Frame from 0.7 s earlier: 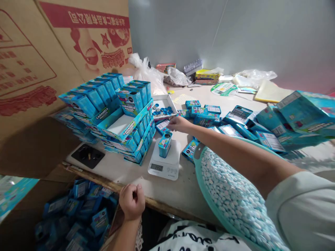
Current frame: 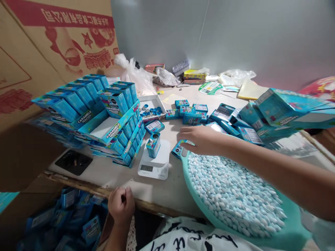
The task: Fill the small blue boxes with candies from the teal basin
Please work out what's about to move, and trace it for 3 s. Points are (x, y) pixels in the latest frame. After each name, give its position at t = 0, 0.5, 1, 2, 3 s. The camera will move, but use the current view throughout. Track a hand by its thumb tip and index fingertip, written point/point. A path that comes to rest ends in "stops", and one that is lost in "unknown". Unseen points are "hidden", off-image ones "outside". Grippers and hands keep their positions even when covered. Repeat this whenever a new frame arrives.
left hand: (128, 188)/(128, 199) (130, 186)/(128, 196) (221, 186)/(225, 177) (206, 172)/(214, 168) (156, 135)/(156, 132)
right hand: (182, 144)/(179, 143) (204, 169)/(202, 167) (231, 165)/(223, 163) (232, 164)/(228, 162) (230, 165)/(224, 164)

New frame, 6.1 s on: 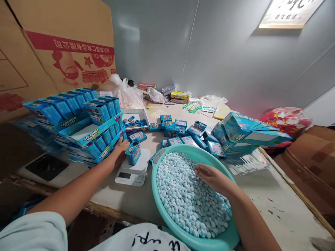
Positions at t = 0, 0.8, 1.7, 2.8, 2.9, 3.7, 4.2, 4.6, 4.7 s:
left hand: (131, 145)/(132, 147) (124, 143)/(125, 140) (181, 188)/(182, 176) (178, 190)/(187, 192) (179, 189)/(189, 187) (137, 140)/(138, 138) (138, 144)/(139, 141) (141, 151)/(139, 145) (142, 152)/(140, 144)
right hand: (194, 171)/(194, 175) (194, 172)/(194, 175) (195, 182)/(195, 178) (196, 184)/(194, 181) stops

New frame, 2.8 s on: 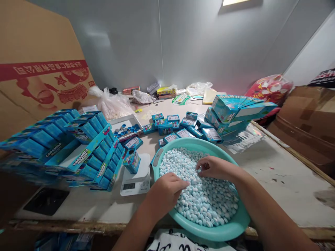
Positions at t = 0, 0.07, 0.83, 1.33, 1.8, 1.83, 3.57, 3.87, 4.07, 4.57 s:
left hand: (182, 187)/(191, 186) (183, 186)/(192, 181) (131, 148)/(132, 146) (133, 152)/(134, 149) (138, 159)/(135, 152) (139, 159)/(136, 151) unknown

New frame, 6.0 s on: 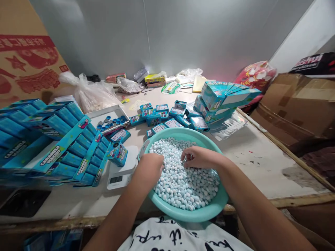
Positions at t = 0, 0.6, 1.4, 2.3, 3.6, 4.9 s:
left hand: (162, 164)/(161, 167) (165, 164)/(168, 165) (169, 166)/(167, 169) (164, 160)/(170, 158) (153, 156)/(158, 154) (116, 146)/(119, 144)

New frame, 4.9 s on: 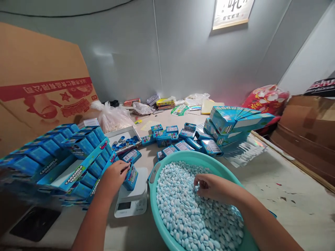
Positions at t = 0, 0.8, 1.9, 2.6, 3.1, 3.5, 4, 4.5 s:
left hand: (129, 166)/(132, 165) (123, 173)/(125, 168) unknown
right hand: (199, 192)/(196, 188) (198, 191)/(194, 187) (201, 197)/(196, 192) (191, 187)/(189, 169) (189, 190)/(187, 183) unknown

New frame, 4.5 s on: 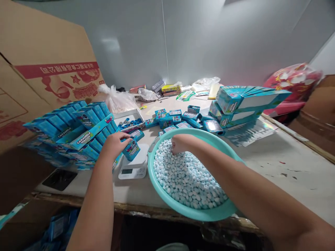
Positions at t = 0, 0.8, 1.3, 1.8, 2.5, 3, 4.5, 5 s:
small blue candy box: (131, 149) (130, 148) (130, 150) (131, 149) (131, 149) (131, 149) (72, 118) (70, 121)
left hand: (132, 139)/(132, 138) (129, 145)/(125, 138) (132, 155)/(125, 153) (115, 154)/(112, 149) (103, 157)/(109, 153) (106, 157)/(111, 153) (58, 102)/(58, 104) (47, 90)/(43, 86)
right hand: (174, 154)/(175, 151) (175, 156)/(175, 151) (176, 156)/(175, 151) (176, 157)/(176, 151) (176, 154)/(176, 148) (174, 154)/(174, 148) (167, 149)/(170, 149) (168, 152)/(167, 152)

